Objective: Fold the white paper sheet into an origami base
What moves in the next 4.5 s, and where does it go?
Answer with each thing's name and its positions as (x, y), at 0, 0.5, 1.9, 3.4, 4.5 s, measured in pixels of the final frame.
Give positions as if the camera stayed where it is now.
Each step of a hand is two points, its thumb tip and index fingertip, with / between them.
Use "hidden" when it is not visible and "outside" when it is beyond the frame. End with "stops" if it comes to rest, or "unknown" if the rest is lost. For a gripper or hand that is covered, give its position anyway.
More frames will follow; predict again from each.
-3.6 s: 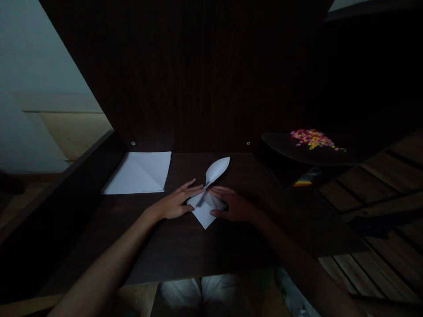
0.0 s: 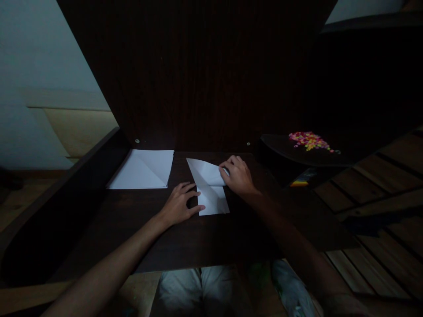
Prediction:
left hand: (203, 208)/(201, 196) (204, 207)/(200, 196) (200, 198)/(197, 183) (199, 190)/(197, 182) (190, 193)/(196, 167)
right hand: (222, 168)/(220, 169) (208, 191)/(208, 189) (215, 203)/(199, 185) (213, 201)/(206, 189) (214, 204)/(202, 191)

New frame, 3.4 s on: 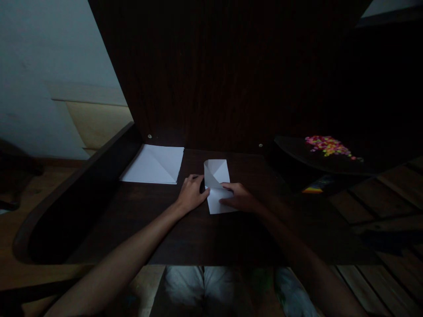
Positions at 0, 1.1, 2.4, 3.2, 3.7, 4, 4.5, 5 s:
left hand: (208, 189)/(206, 180) (199, 191)/(206, 166) (200, 201)/(211, 190) (213, 209)/(215, 191) (220, 217)/(213, 193) (221, 223)/(215, 193) (221, 224)/(215, 192) (216, 213)/(217, 192)
right hand: (221, 201)/(215, 189) (222, 204)/(211, 190) (220, 195)/(210, 186) (214, 190)/(208, 188) (215, 197)/(209, 188) (218, 207)/(210, 190) (224, 221)/(214, 208) (225, 221)/(217, 202)

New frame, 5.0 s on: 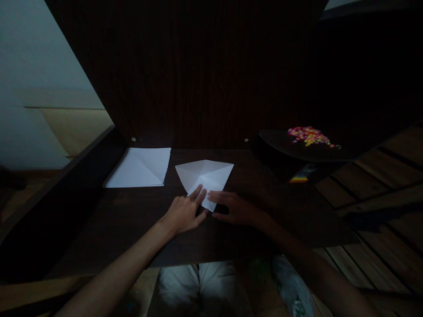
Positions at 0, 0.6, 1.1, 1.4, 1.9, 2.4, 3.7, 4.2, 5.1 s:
folded white origami paper: (205, 180) (203, 181) (203, 182) (204, 182) (203, 183) (198, 186) (202, 188) (201, 189) (203, 193)
left hand: (205, 210)/(206, 190) (202, 211)/(206, 195) (209, 201)/(205, 200) (213, 204)/(206, 199) (214, 209)/(209, 191) (207, 203)/(209, 188) (192, 177)/(183, 188) (192, 179)/(183, 181) (207, 203)/(203, 181)
right hand: (215, 218)/(206, 200) (215, 216)/(208, 213) (220, 221)/(212, 217) (232, 181)/(241, 190) (221, 186)/(218, 178) (219, 189)/(214, 186) (209, 197)/(203, 181) (210, 197)/(203, 182) (215, 191)/(203, 186)

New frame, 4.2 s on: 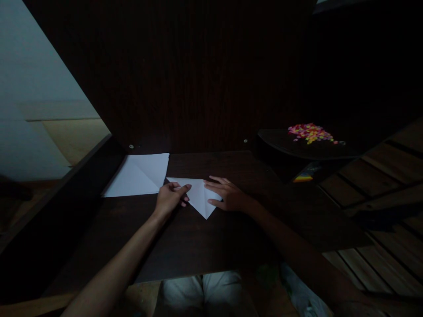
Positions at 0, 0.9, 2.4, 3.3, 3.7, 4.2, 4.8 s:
folded white origami paper: (201, 194) (203, 198) (203, 199) (203, 201) (204, 202) (204, 201) (208, 203)
left hand: (191, 185)/(182, 187) (207, 209)/(203, 186) (190, 194)/(191, 182) (194, 193)/(197, 185) (197, 194)/(199, 185) (199, 197)/(198, 188) (204, 195)/(203, 187)
right hand: (211, 202)/(203, 187) (216, 195)/(202, 190) (210, 211)/(204, 189) (208, 213)/(202, 188) (207, 213)/(203, 190) (209, 213)/(203, 190) (209, 219)/(206, 194)

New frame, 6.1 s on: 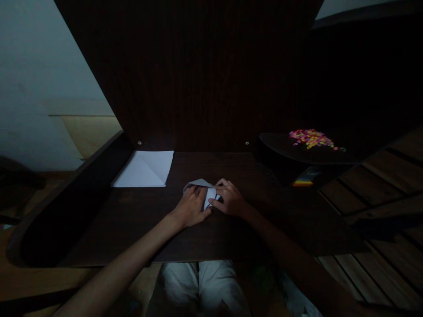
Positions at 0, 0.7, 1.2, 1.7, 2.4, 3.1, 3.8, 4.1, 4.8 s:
left hand: (209, 207)/(209, 193) (212, 208)/(209, 194) (215, 206)/(209, 191) (207, 218)/(208, 200) (205, 217)/(208, 203) (206, 215)/(209, 202) (204, 216)/(210, 202) (204, 214)/(206, 200) (200, 207)/(202, 200)
right hand: (208, 202)/(208, 197) (212, 195)/(207, 187) (213, 194)/(207, 188) (214, 195)/(206, 188) stops

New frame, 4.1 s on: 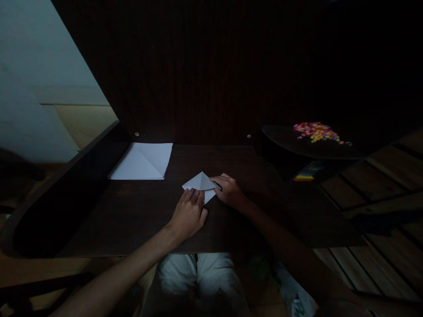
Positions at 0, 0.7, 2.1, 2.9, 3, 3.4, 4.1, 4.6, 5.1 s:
left hand: (203, 208)/(205, 194) (199, 200)/(201, 193) (194, 202)/(202, 197) (198, 206)/(204, 200) (199, 201)/(201, 201) (197, 208)/(203, 197) (199, 205)/(205, 199) (201, 198)/(202, 200) (200, 201)/(205, 198)

